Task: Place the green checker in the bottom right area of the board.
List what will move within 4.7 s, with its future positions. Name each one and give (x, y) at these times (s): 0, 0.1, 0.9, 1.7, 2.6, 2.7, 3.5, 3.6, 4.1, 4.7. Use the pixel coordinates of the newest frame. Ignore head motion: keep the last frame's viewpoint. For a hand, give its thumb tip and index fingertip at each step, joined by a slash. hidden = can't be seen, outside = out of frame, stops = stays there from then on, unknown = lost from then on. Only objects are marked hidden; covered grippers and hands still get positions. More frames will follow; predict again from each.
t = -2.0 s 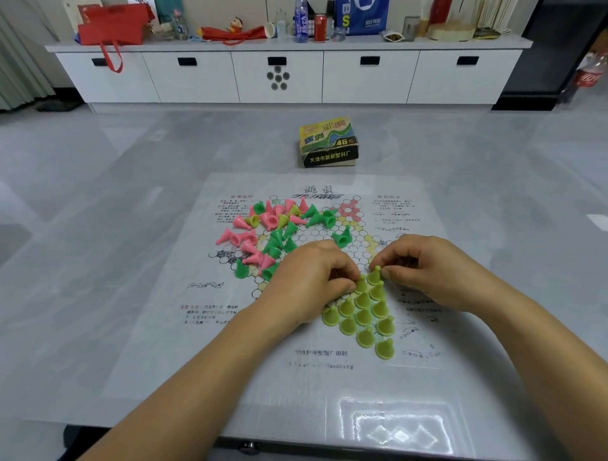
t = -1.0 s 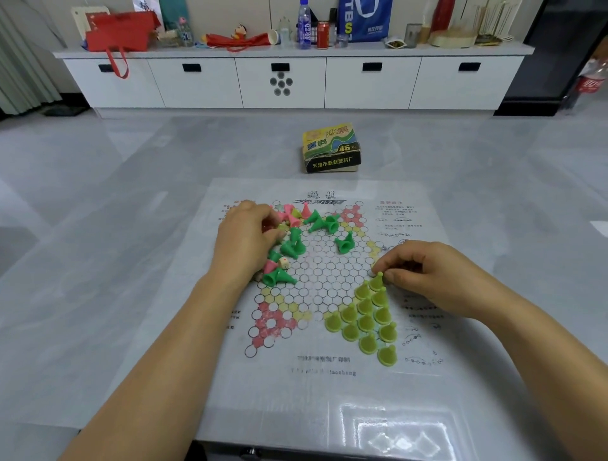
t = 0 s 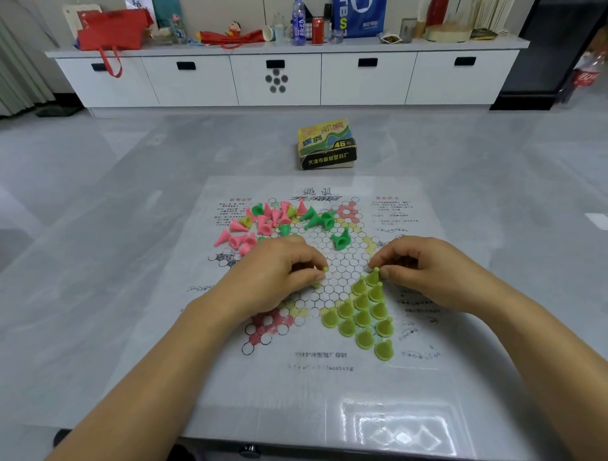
yellow-green cone checker: (320, 277) (327, 281) (345, 293) stops
yellow-green cone checker: (292, 212) (292, 212) (292, 212) hidden (319, 275) (314, 282) (325, 296) (328, 297) stops
yellow-green cone checker: (245, 221) (245, 221) (245, 221) (245, 221) (245, 221) (245, 221) (245, 221) (245, 221) (245, 221) (219, 222)
left hand: (326, 270)/(331, 264) (330, 273)/(335, 269) (345, 287)/(352, 278) (283, 209)/(290, 206) (320, 263)/(326, 261) (318, 265)/(325, 261) (328, 291)/(333, 285) (329, 293)/(334, 286) (331, 297)/(338, 286) (217, 223)/(225, 213)

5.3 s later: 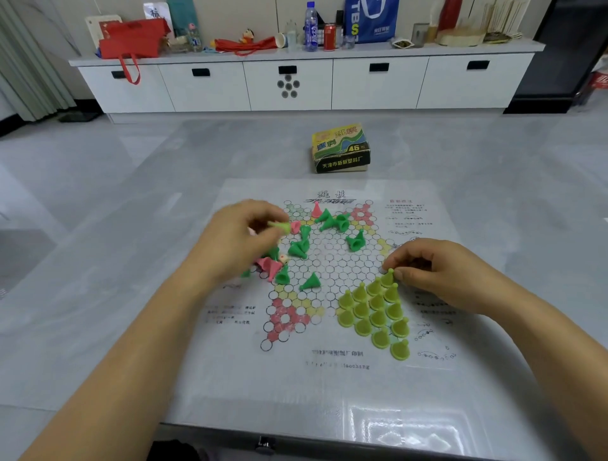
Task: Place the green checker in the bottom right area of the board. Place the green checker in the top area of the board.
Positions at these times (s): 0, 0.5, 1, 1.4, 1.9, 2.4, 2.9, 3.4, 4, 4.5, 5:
yellow-green cone checker: (281, 226) (329, 305) stops
green cone checker: (355, 241) (355, 241) (355, 241) (355, 241) (355, 241) (355, 241) (355, 241) (355, 241) (355, 241) (355, 241) (336, 228)
left hand: (286, 225)/(292, 218) (328, 307)/(334, 299) (330, 307)/(337, 298) (295, 276)/(302, 269) (241, 246)/(222, 223) (267, 277)/(251, 262) (263, 272)/(267, 257) (283, 246)/(285, 224) (351, 219)/(352, 207) (269, 172)/(268, 161) (238, 182)/(243, 186)
right hand: (391, 270)/(381, 269) (389, 271)/(380, 271) (388, 270)/(380, 272) (392, 270)/(380, 271) (390, 264)/(381, 267) (391, 249)/(383, 250) (385, 254)/(379, 254) (397, 228)/(388, 223) (394, 225)/(387, 214) (416, 232)/(409, 221) (336, 209)/(328, 198)

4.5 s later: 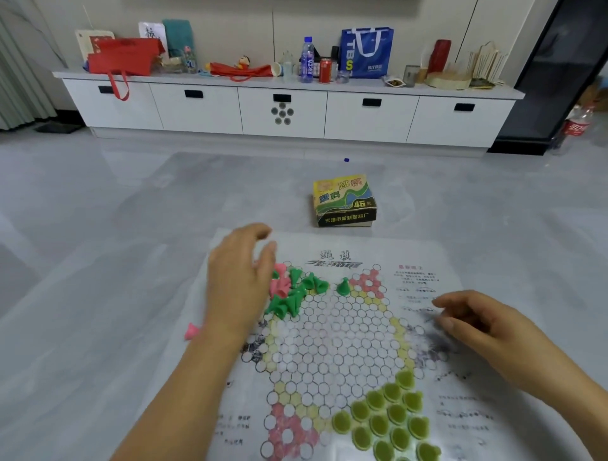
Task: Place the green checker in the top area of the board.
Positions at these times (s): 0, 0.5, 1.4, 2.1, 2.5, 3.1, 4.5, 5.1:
green cone checker: (344, 287) (338, 289) (376, 267) stops
left hand: (272, 240)/(270, 225) (234, 245)/(239, 248) (260, 259)/(261, 257) (254, 256)/(260, 259) (244, 246)/(251, 242) (333, 254)/(335, 244) (373, 267)/(371, 249) (321, 270)/(298, 260)
right hand: (437, 318)/(429, 307) (344, 279)/(334, 265) (379, 261)/(377, 259) (382, 259)/(378, 260) (387, 262)/(379, 251) (398, 254)/(386, 247) (378, 262)/(373, 243) (394, 243)/(392, 224)

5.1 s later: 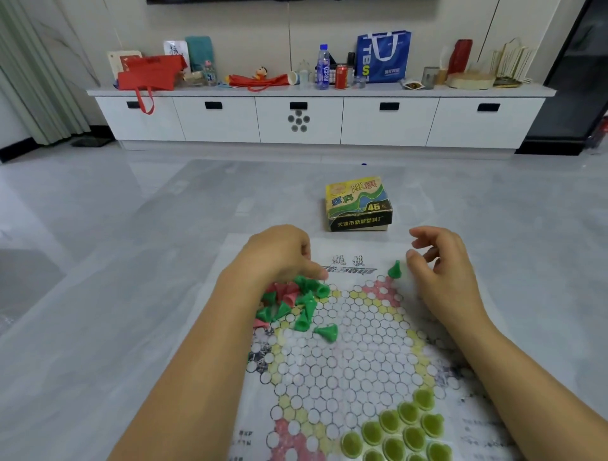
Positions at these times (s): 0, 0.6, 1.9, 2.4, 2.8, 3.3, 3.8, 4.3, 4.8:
green cone checker: hidden hidden hidden hidden hidden hidden (370, 281) (390, 262) (406, 252)
left hand: (330, 275)/(307, 265) (390, 305)/(386, 296) (378, 268)/(379, 256) (380, 264)/(382, 249) (325, 215)/(330, 213) (333, 308)/(327, 284) (375, 289)/(377, 279) (397, 270)/(398, 260) (385, 276)/(388, 263)
right hand: (410, 247)/(408, 226) (378, 294)/(389, 302) (395, 280)/(406, 279) (395, 279)/(408, 282) (414, 266)/(412, 272) (418, 266)/(414, 271) (407, 266)/(405, 272) (396, 273)/(397, 265) (413, 255)/(416, 252)

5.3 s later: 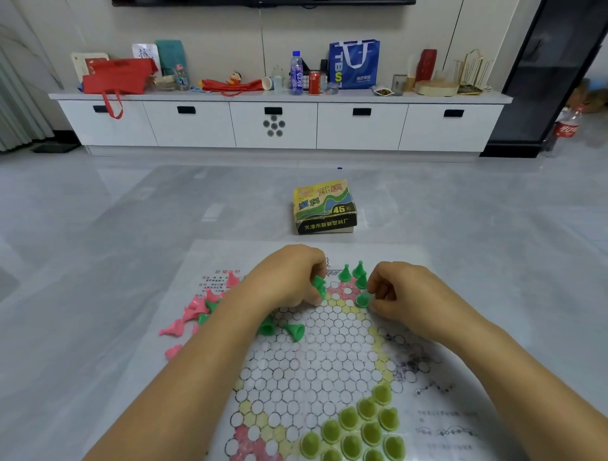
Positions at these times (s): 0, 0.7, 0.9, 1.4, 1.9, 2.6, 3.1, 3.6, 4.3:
green cone checker: (319, 285) (324, 293) (325, 283) (321, 278) (330, 282) stops
left hand: (322, 297)/(325, 276) (324, 296)/(323, 285) (326, 283)/(324, 276) (316, 265)/(325, 260) (327, 278)/(331, 273) (335, 276)/(334, 270) (327, 270)/(325, 266) (299, 304)/(300, 290) (300, 334)/(305, 319)
right hand: (369, 295)/(363, 284) (361, 282)/(362, 281) (358, 288)/(364, 287) (362, 297)/(371, 291) (357, 295)/(369, 291) (355, 293)/(371, 290) (361, 295)/(371, 292) (361, 296)/(370, 292) (375, 285)/(374, 283)

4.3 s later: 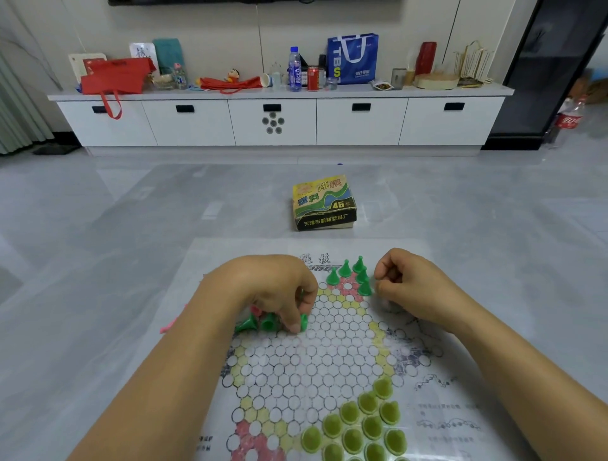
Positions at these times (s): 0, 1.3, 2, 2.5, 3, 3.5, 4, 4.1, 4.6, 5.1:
green cone checker: (303, 323) (346, 283) stops
left hand: (300, 330)/(305, 314) (346, 265)/(356, 260) (349, 266)/(349, 262) (353, 268)/(353, 263) (353, 269)/(350, 266) (335, 247)/(331, 237) (354, 274)/(350, 268) (355, 273)/(351, 266) (334, 276)/(328, 272) (312, 264)/(304, 262)
right hand: (375, 280)/(374, 278) (387, 242)/(386, 238) (382, 248)/(380, 246) (380, 250)/(377, 247) (380, 253)/(377, 250) (381, 255)/(377, 254) (378, 256)/(377, 254) (378, 256)/(377, 254) (382, 261)/(374, 257) (382, 261)/(375, 257)

